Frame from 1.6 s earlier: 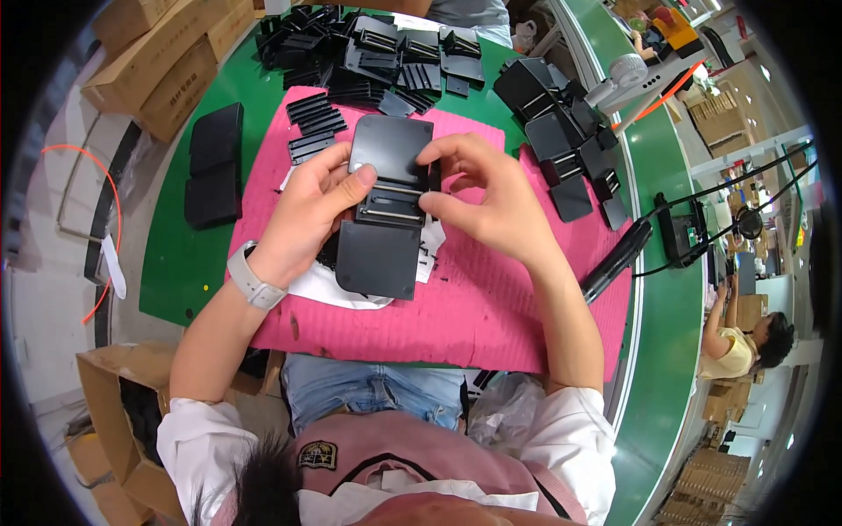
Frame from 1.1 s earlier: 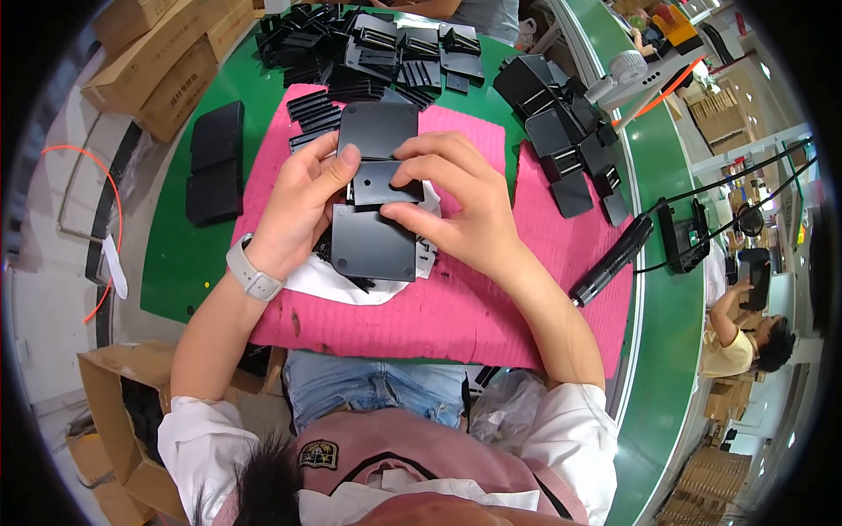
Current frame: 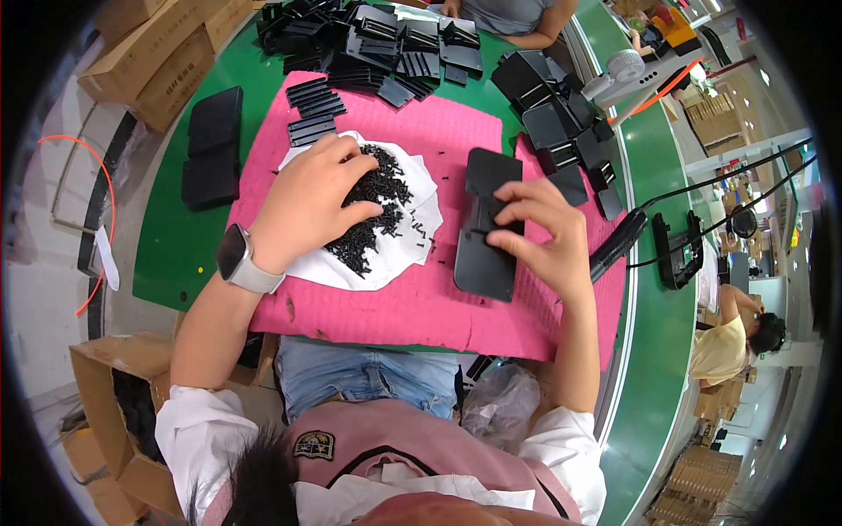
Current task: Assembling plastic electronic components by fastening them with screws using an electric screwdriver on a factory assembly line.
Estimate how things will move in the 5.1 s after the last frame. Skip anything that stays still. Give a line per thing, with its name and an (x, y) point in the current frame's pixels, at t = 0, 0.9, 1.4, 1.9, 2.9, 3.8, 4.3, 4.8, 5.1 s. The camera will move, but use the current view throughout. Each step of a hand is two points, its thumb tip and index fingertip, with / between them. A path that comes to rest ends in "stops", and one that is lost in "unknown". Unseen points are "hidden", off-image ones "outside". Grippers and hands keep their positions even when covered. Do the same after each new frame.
black plastic folding stand: (488, 221) (484, 242) (484, 242) (484, 242) (476, 241) (473, 241) (486, 243) stops
black electric screwdriver: (616, 245) (600, 243) (655, 236) (661, 268) (674, 253) (671, 253) (663, 267) (655, 267) (659, 273)
left hand: (368, 195)/(369, 169) (362, 167)/(356, 163) (414, 162)/(422, 180) (486, 259)/(481, 261) (470, 228)/(452, 206) (464, 233)/(450, 213) (447, 194)/(461, 203) (475, 238)/(474, 230) (473, 259)/(470, 246)
right hand: (494, 238)/(505, 215) (590, 220)/(618, 227) (674, 224)/(645, 163) (724, 284)/(704, 207) (652, 223)/(631, 170) (578, 198)/(578, 176) (703, 280)/(688, 215) (700, 266)/(690, 215) (695, 263)/(681, 212)

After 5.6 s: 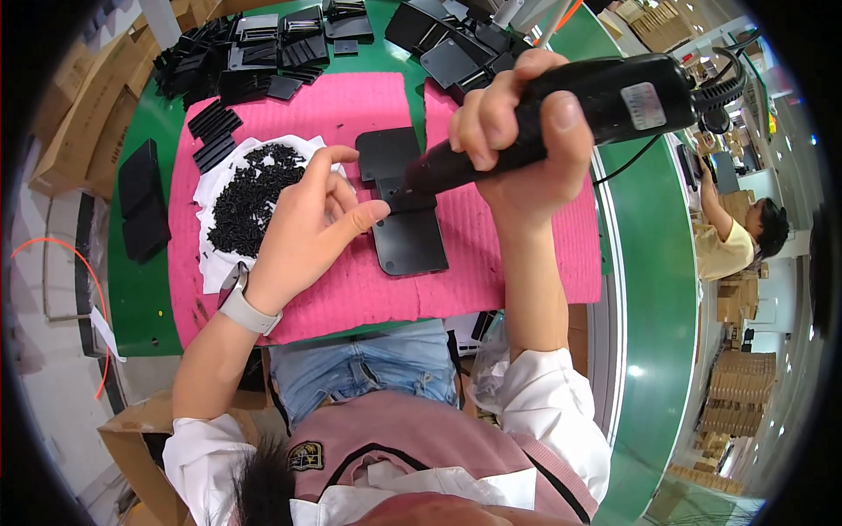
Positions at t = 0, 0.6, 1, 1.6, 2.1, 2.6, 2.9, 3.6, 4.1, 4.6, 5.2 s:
black plastic folding stand: (401, 200) (402, 203) (403, 204) (402, 208) (402, 207) (403, 206) (401, 204) (408, 224) (309, 246) (111, 447) hidden
black plastic folding stand: (459, 72) (459, 72) (459, 72) (459, 72) (459, 72) (459, 72) (459, 72) (459, 72) (459, 72) (464, 79) (233, 155)
black electric screwdriver: (553, 121) (462, 82) (458, 84) (442, 97) (446, 96) (471, 100) (445, 88) (545, 170) stops
left hand: (380, 209)/(362, 167) (383, 199)/(361, 181) (381, 199)/(358, 188) (378, 202)/(355, 195) (378, 200)/(356, 196) (378, 200)/(352, 199) (380, 198)/(355, 197) (373, 210)/(364, 180) (285, 221)/(308, 213) (104, 450)/(102, 443) (201, 192)/(206, 149)
right hand: (579, 106)/(516, 57) (389, 97)/(391, 77) (381, 101)/(385, 83) (357, 120)/(372, 94) (368, 106)/(370, 76) (385, 118)/(389, 99) (361, 123)/(366, 89) (442, 223)/(436, 142) (397, 248)/(388, 254) (465, 106)/(490, 62) (276, 186)/(292, 76)

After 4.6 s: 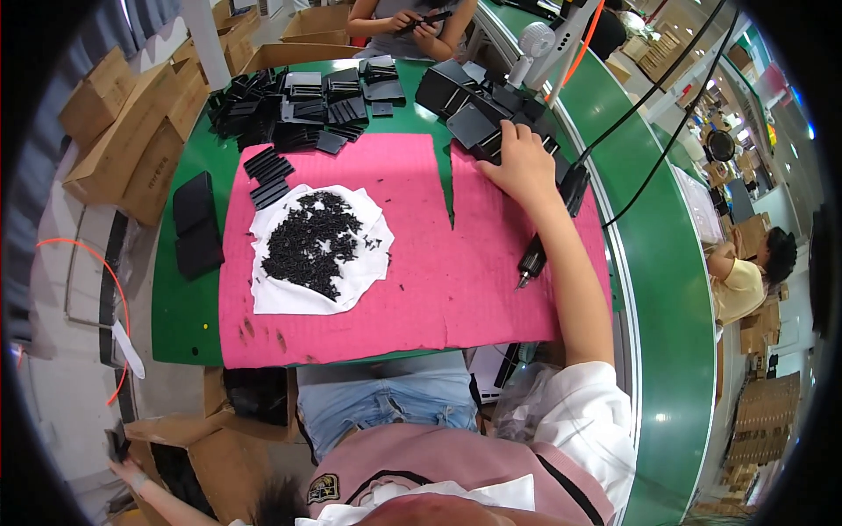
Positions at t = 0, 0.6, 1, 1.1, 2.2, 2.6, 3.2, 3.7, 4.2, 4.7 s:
black plastic folding stand: (487, 141) (309, 191) (270, 183) (278, 187) (434, 236) (445, 240) stops
black electric screwdriver: (553, 226) (553, 226) (553, 226) (553, 226) (553, 226) (542, 225) (550, 184) (569, 196) (540, 190) (543, 166)
small black plastic cover plate: (330, 142) (333, 142) (334, 142) (336, 142) (438, 228) (448, 234) stops
left hand: (109, 443)/(108, 437) (270, 218)/(273, 185) (248, 174)/(259, 161) (254, 175)/(265, 165) (320, 230)/(311, 211) (302, 219)/(300, 215) (362, 228)/(369, 234) (415, 251)/(421, 245) (417, 267)/(419, 239) (426, 224)/(419, 211)
right hand: (488, 165)/(508, 124) (336, 221)/(353, 135) (329, 152)/(334, 127) (333, 153)/(338, 138) (451, 249)/(449, 226) (543, 198)/(550, 184) (564, 165)/(531, 141) (652, 204)/(593, 117) (600, 155)/(558, 127) (509, 150)/(499, 117)

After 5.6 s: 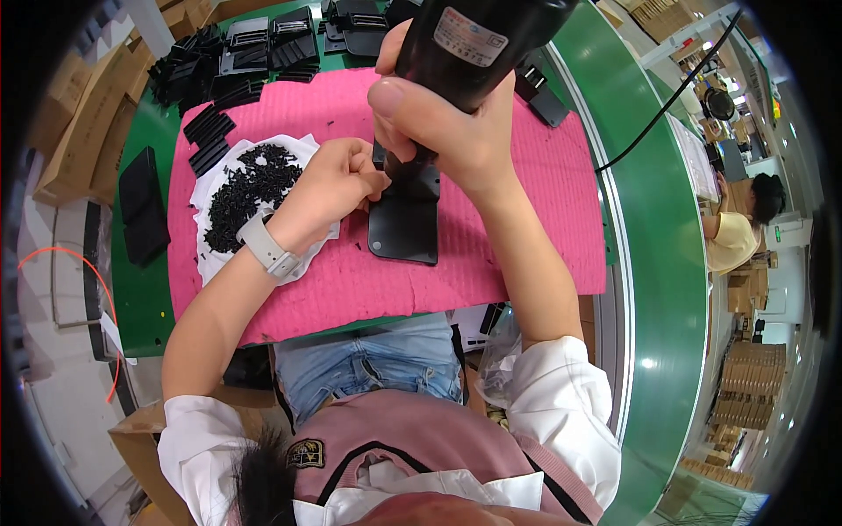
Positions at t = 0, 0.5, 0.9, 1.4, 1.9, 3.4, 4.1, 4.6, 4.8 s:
black plastic folding stand: (405, 192) (405, 191) (404, 192) (407, 189) (407, 189) (408, 187) (411, 187) (423, 214) (393, 180)
black electric screwdriver: (450, 68) (437, 72) (448, 75) (564, 99) (578, 127) (533, 94) (585, 123) (568, 150) (568, 150)
left hand: (386, 177)/(383, 174) (385, 178)/(383, 175) (386, 176)/(383, 174) (373, 166)/(372, 150) (386, 180)/(396, 158) (392, 198)/(391, 160) (408, 217)/(378, 159) (408, 234)/(406, 178) (355, 189)/(299, 109)
right hand: (369, 88)/(380, 63) (359, 96)/(375, 76) (372, 98)/(382, 74) (525, 98)/(479, 44) (649, 123)/(605, 54) (480, 75)/(481, 92) (562, 95)/(556, 70) (447, 231)/(420, 169) (397, 237)/(406, 198)

